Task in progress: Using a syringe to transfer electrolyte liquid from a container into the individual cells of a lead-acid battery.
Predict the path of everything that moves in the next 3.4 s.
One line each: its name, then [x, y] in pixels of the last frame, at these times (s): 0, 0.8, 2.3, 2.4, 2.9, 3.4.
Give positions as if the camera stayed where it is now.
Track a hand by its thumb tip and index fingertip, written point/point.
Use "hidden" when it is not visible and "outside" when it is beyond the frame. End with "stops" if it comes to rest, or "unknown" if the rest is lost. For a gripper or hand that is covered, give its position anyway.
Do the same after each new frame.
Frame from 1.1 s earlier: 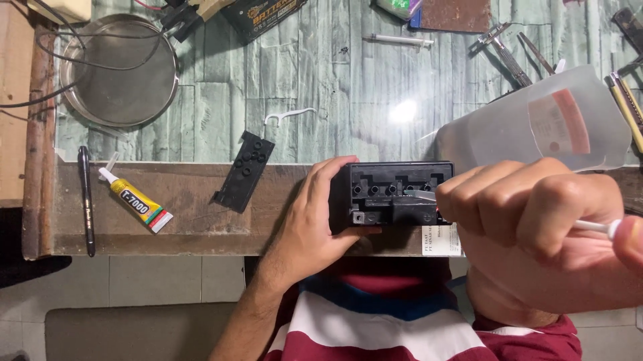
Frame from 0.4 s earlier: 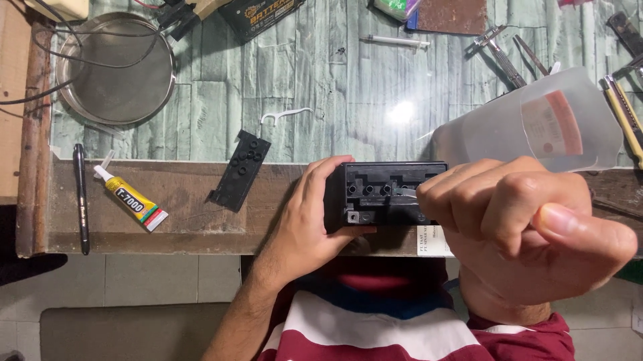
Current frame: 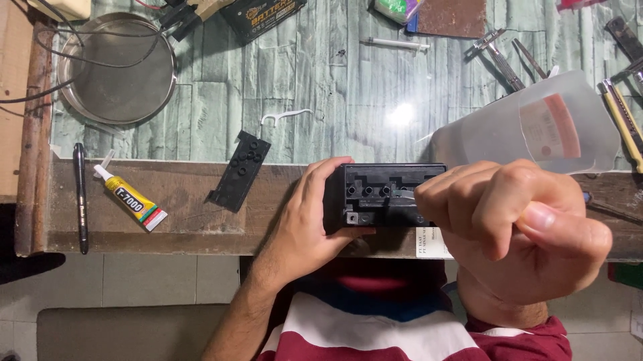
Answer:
clear syringe with white plunger: [467, 205] [463, 198] [447, 201] [447, 202] [481, 206] [474, 207]
right hand: [532, 218]/[499, 249] [521, 206]/[480, 236] [492, 206]/[484, 231] [491, 205]/[483, 234] [561, 216]/[523, 242] [546, 213]/[513, 234]

